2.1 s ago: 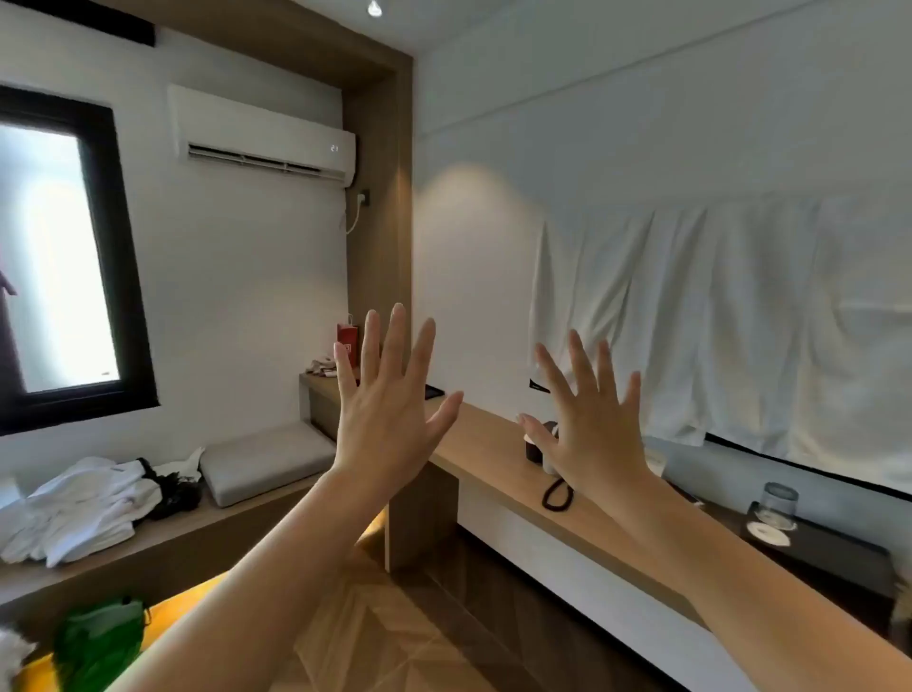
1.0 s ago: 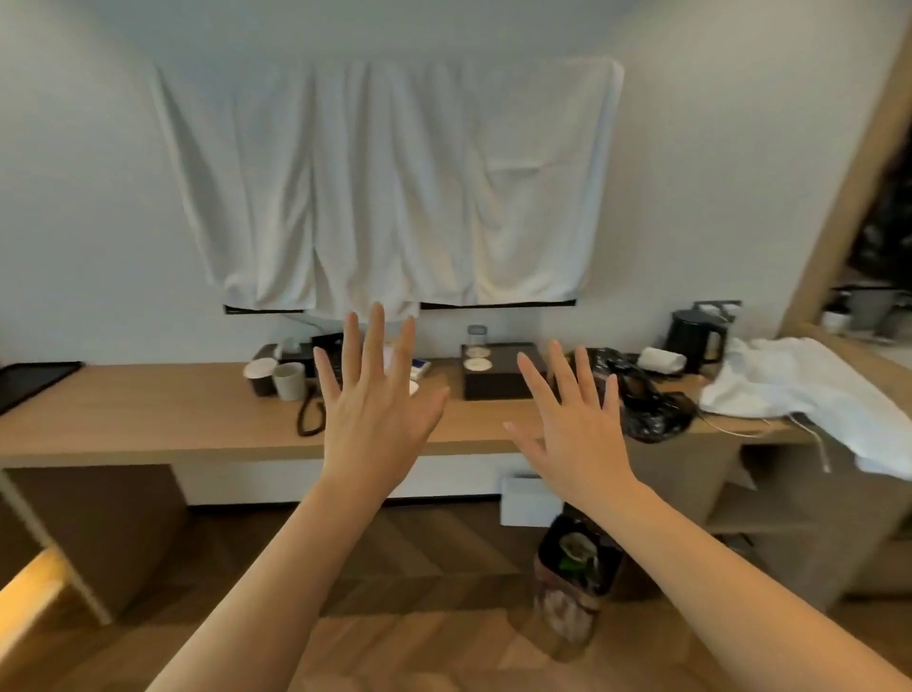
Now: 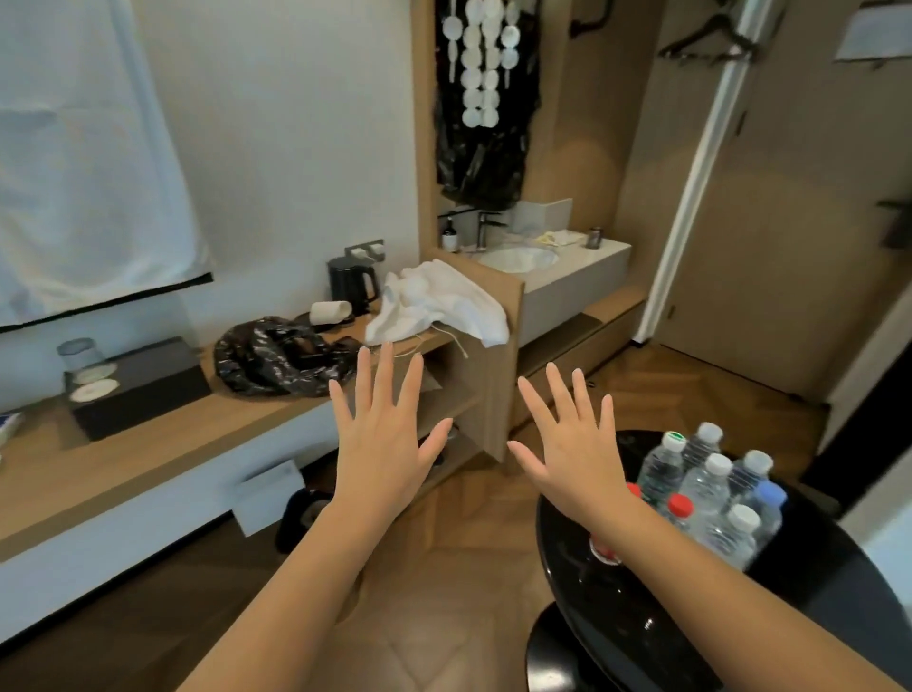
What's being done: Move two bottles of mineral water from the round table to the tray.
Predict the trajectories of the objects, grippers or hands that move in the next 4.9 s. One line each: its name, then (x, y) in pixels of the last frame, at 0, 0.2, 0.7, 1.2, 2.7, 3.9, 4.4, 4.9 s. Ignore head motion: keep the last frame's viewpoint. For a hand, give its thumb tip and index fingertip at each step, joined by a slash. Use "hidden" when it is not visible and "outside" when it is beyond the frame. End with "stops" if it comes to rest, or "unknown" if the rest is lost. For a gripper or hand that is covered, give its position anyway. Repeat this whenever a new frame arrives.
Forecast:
clear unlabeled water bottle with white cap: (700, 452) (700, 452) (700, 452) (700, 452) (721, 469) (627, 483) (615, 550) (634, 571)
clear unlabeled water bottle with white cap: (747, 478) (747, 478) (747, 478) (747, 478) (764, 487) (821, 599) (797, 635) (769, 635)
left hand: (444, 418)/(412, 360) (492, 404)/(466, 354) (576, 431)/(567, 379) (643, 480)/(628, 431) (734, 446)/(723, 436) (649, 449)/(638, 443) (640, 505)/(628, 499) (660, 554)/(644, 520)
right hand: (510, 438)/(525, 376) (557, 444)/(576, 386) (646, 467)/(681, 424) (730, 532)/(772, 485) (772, 473)/(779, 469) (844, 554)/(857, 558) (806, 584)/(823, 588) (760, 608)/(790, 593)

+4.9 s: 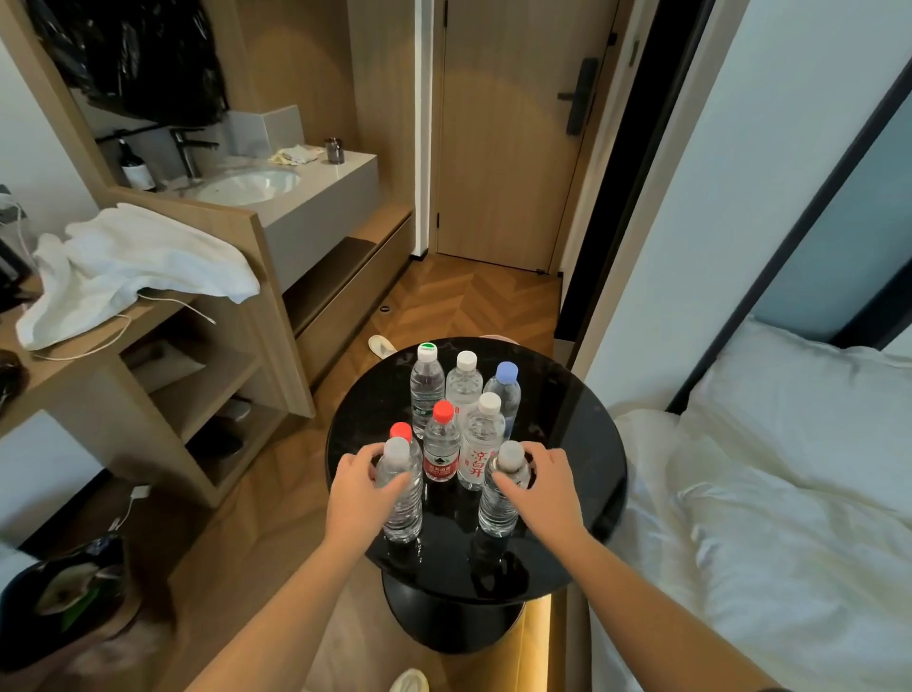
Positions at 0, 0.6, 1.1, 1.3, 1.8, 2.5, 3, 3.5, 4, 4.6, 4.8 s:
clear unlabeled water bottle with white cap: (399, 494) (394, 488) (400, 489) (393, 482) (359, 416) outside outside hidden hidden hidden hidden
clear unlabeled water bottle with white cap: (503, 491) (507, 487) (507, 481) (506, 468) (510, 402) (284, 308) outside outside hidden hidden hidden
left hand: (410, 471)/(391, 446) (425, 526)/(392, 490) (421, 527)/(399, 497) (418, 520)/(396, 490) (407, 471)/(373, 434) (61, 453)/outside outside unknown
right hand: (493, 474)/(511, 449) (473, 520)/(505, 483) (476, 517)/(499, 491) (474, 506)/(491, 477) (457, 462)/(482, 418) (213, 409)/(256, 345) outside outside unknown

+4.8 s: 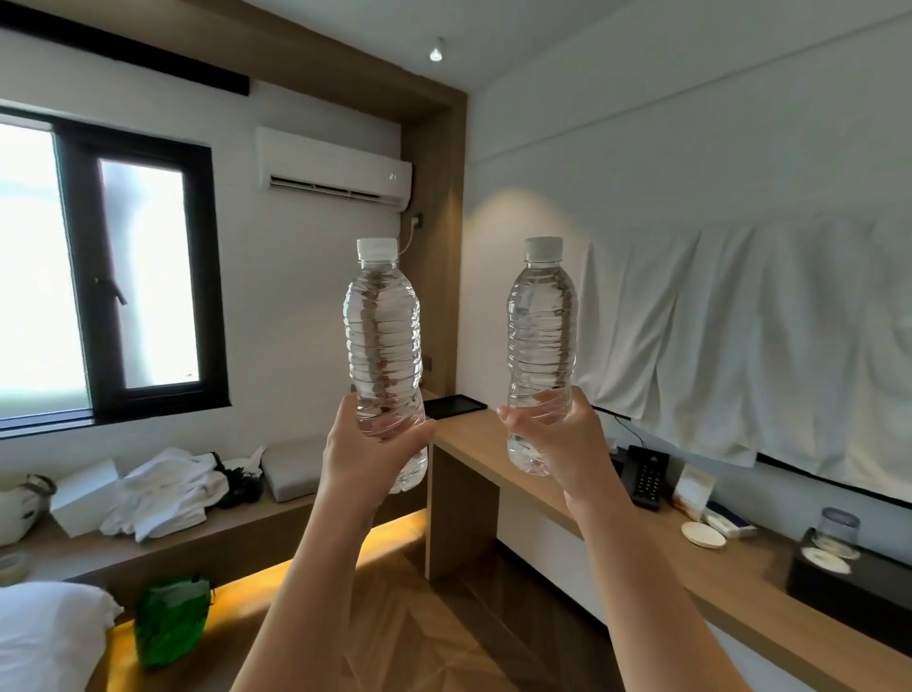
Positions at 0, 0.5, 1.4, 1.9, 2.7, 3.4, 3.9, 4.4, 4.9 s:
clear unlabeled water bottle with white cap: (385, 355) (375, 343) (410, 342) (395, 333) (397, 325) (405, 322) (404, 319) (417, 335) (426, 357)
clear unlabeled water bottle with white cap: (542, 351) (510, 352) (488, 348) (455, 342) (441, 332) (442, 326) (435, 324) (442, 339) (449, 359)
left hand: (437, 425)/(387, 386) (418, 406)/(375, 370) (436, 377)/(407, 360) (414, 358)/(395, 347) (410, 342)/(399, 334) (418, 338)/(407, 329) (413, 334)/(406, 326) (423, 348)/(420, 348) (432, 372)/(429, 369)
right hand: (497, 414)/(529, 387) (472, 405)/(497, 384) (465, 377)/(483, 362) (436, 363)/(453, 354) (426, 346)/(440, 342) (430, 339)/(441, 334) (423, 336)/(434, 332) (433, 353)/(441, 347) (440, 371)/(451, 367)

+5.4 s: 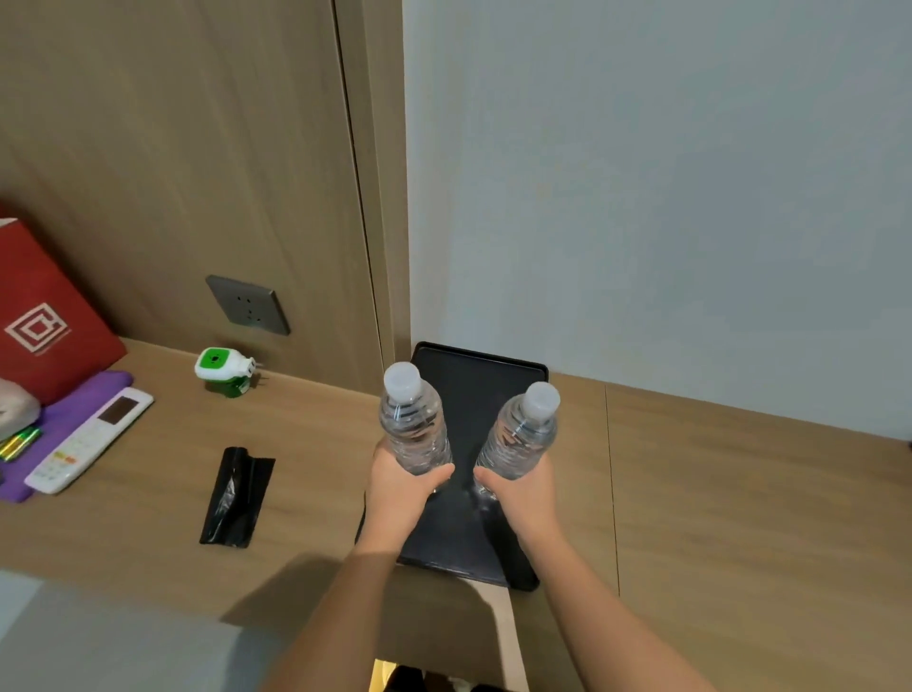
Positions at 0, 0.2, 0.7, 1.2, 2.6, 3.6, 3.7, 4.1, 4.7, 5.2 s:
clear unlabeled water bottle with white cap: (413, 424) (410, 436) (417, 450) (419, 451) (414, 364) (414, 364) hidden hidden hidden hidden
clear unlabeled water bottle with white cap: (517, 438) (502, 442) (491, 450) (489, 458) (462, 365) (462, 365) hidden hidden hidden hidden
left hand: (450, 472)/(423, 439) (439, 479)/(414, 448) (432, 493)/(414, 451) (424, 497)/(404, 466) (426, 440)/(395, 391) outside outside outside unknown
right hand: (475, 474)/(505, 440) (465, 479)/(495, 446) (456, 484)/(486, 456) (469, 505)/(492, 489) (483, 458)/(504, 420) outside outside unknown

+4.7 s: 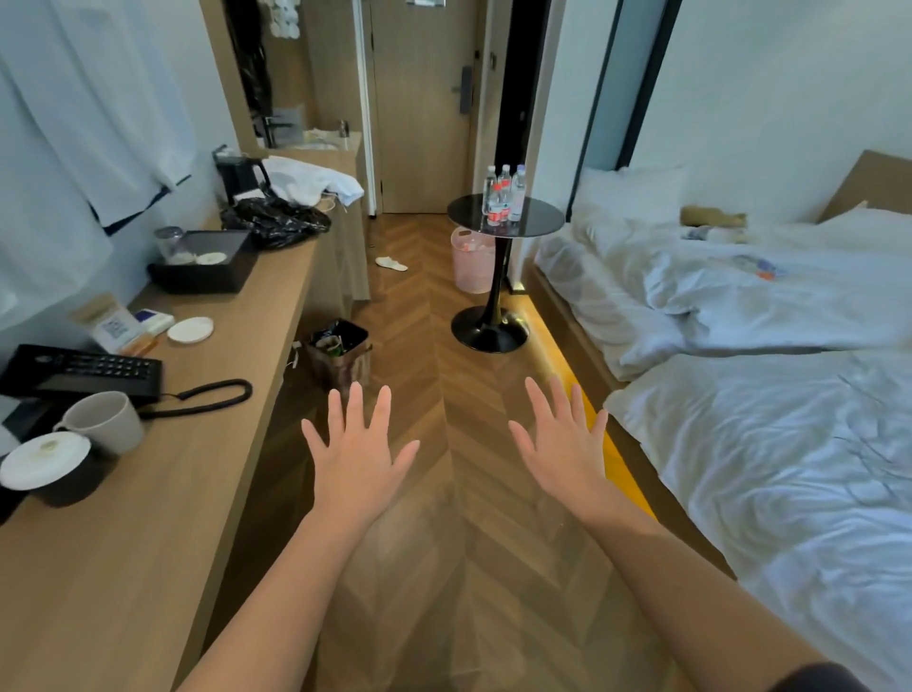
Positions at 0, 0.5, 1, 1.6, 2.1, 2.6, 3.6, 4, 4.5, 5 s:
left hand: (419, 431)/(384, 379) (470, 360)/(446, 320) (509, 301)/(486, 274) (497, 250)/(479, 231) (491, 225)/(477, 210) (508, 207)/(494, 194) (501, 177)/(490, 168) (499, 171)/(492, 161) (495, 175)/(495, 168) (487, 175)/(487, 171)
right hand: (514, 417)/(531, 375) (522, 357)/(536, 328) (546, 306)/(550, 284) (519, 262)/(524, 245) (512, 236)/(519, 223) (527, 213)/(530, 202) (522, 183)/(526, 176) (525, 170)/(529, 163) (518, 173)/(516, 170) (527, 176)/(528, 174)

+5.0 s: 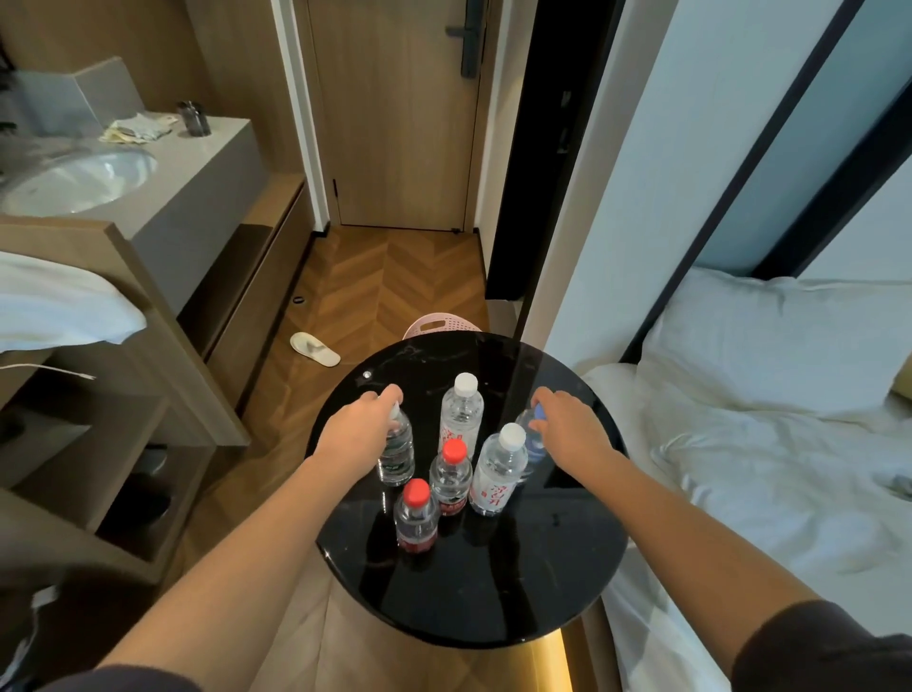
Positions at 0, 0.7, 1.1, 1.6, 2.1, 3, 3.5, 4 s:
green-label water bottle with green and white cap: (395, 445) (376, 564) (371, 552) (373, 550) (377, 546) (307, 398) (210, 396) outside
blue-label water bottle with blue cap: (532, 438) (497, 550) (499, 542) (504, 537) (503, 533) (490, 364) (456, 355) (251, 456)
left hand: (391, 420)/(394, 400) (371, 536)/(381, 510) (391, 576)/(359, 506) (401, 597)/(353, 532) (404, 589)/(372, 553) (375, 468)/(322, 428) (314, 475)/(229, 439) outside
right hand: (532, 419)/(536, 408) (501, 518)/(503, 502) (484, 563)/(503, 501) (474, 599)/(503, 539) (456, 573)/(483, 542) (428, 447)/(460, 387) (404, 439)/(438, 367) (243, 597)/(264, 536)

